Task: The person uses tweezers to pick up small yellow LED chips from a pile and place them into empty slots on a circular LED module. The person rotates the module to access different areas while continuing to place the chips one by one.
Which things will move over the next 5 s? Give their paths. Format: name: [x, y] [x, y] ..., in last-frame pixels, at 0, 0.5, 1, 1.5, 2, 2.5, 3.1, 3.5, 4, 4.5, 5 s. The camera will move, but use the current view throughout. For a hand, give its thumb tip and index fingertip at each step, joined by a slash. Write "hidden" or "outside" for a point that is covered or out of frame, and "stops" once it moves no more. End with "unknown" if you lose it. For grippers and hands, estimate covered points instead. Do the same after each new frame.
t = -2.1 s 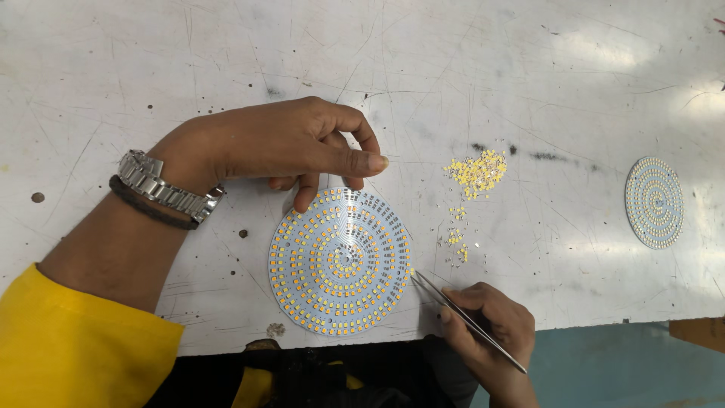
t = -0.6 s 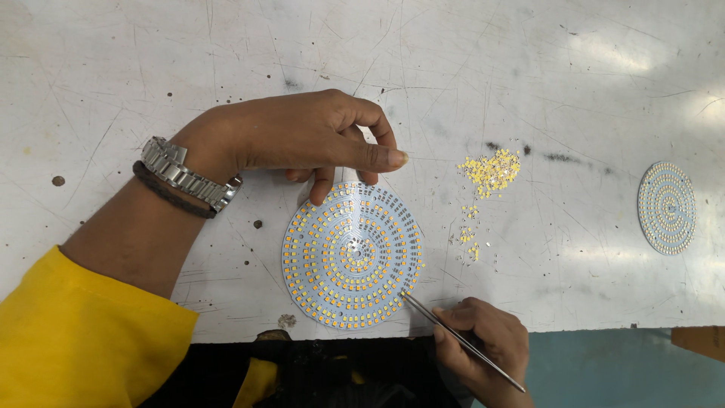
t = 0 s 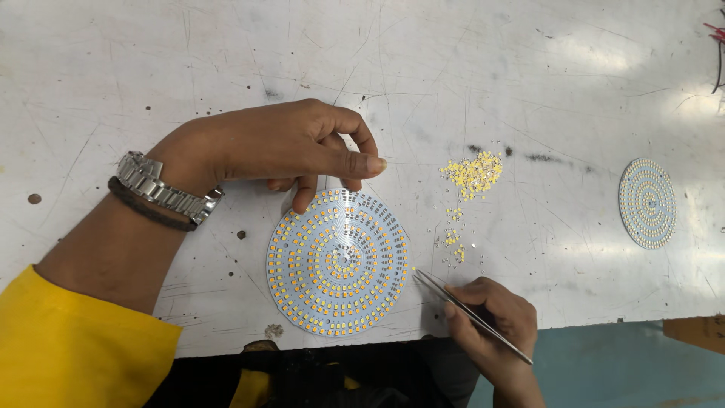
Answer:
metal tweezers: [473, 317] [478, 313] [461, 333] [464, 331] [495, 306] [473, 312] [471, 311] [467, 322] [458, 324] [484, 302] [481, 302]
right hand: [447, 301]/[455, 295] [451, 298]/[457, 287] [431, 320]/[441, 313] [438, 320]/[445, 309] [472, 282]/[476, 275] [448, 299]/[455, 291] [445, 299]/[453, 289] [435, 316]/[446, 303] [431, 318]/[441, 309] [456, 291]/[463, 283] [453, 290]/[459, 283]

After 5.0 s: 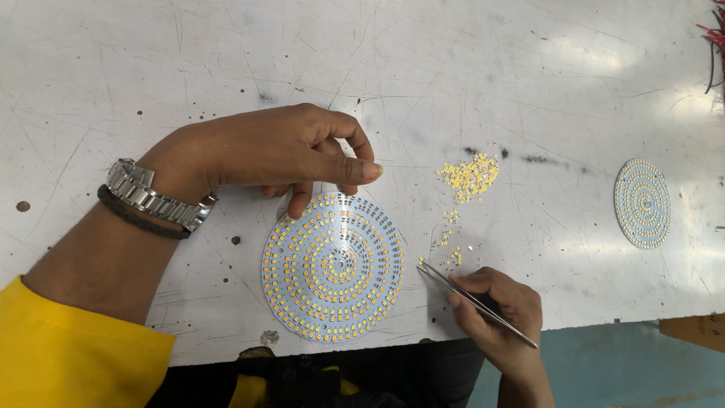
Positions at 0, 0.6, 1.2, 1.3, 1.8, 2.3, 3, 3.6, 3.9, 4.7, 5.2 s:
metal tweezers: [479, 305] [481, 309] [461, 322] [477, 317] [478, 297] [465, 314] [517, 275] [481, 291] [473, 288] [477, 286] [451, 311]
right hand: [451, 293]/[457, 285] [451, 297]/[457, 290] [433, 318]/[439, 307] [446, 306]/[450, 297] [450, 288]/[456, 278] [435, 311]/[440, 299] [493, 257]/[491, 255] [456, 281]/[461, 275] [450, 277]/[454, 270] [453, 275]/[455, 267] [420, 309]/[429, 297]

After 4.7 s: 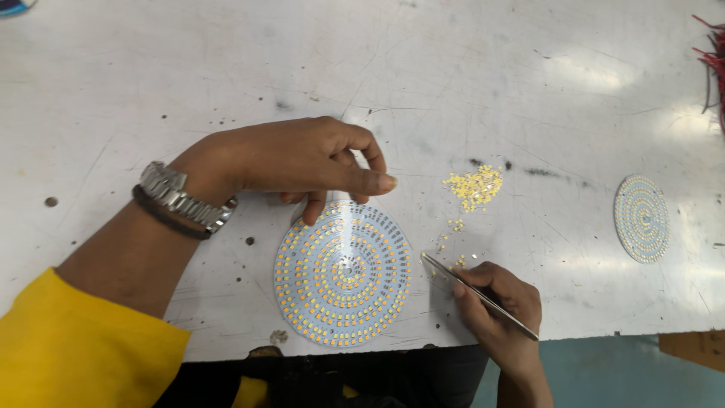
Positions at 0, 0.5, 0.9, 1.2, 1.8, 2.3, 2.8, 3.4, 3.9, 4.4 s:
metal tweezers: [480, 296] [454, 320] [478, 311] [494, 291] [473, 313] [447, 313] [487, 317] [495, 314] stops
left hand: [397, 189]/[372, 188] [393, 189]/[372, 185] [390, 189]/[372, 188] [393, 189]/[370, 184] [397, 198]/[375, 192] [401, 201]/[378, 197] stops
right hand: [456, 285]/[459, 276] [424, 318]/[433, 306] [447, 298]/[450, 289] [470, 276]/[474, 271] [444, 305]/[446, 295] [416, 312]/[421, 298] [453, 300]/[457, 290] [470, 301]/[473, 295] stops

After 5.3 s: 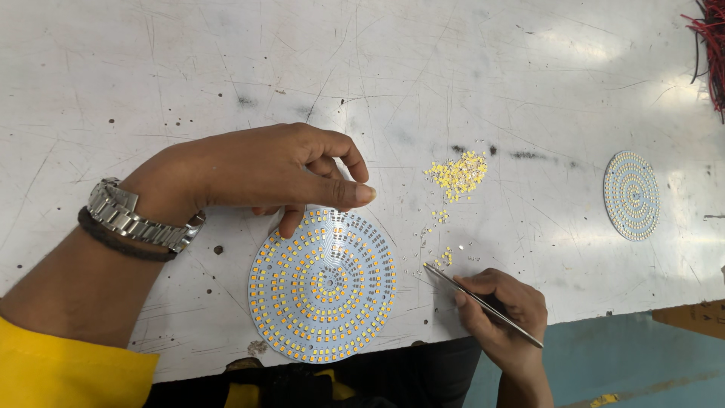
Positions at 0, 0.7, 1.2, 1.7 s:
metal tweezers: [484, 305] [444, 323] [513, 291] [494, 313]
right hand: [457, 291]/[462, 286] [412, 318]/[420, 307] [491, 274]/[492, 268] [468, 297]/[472, 291]

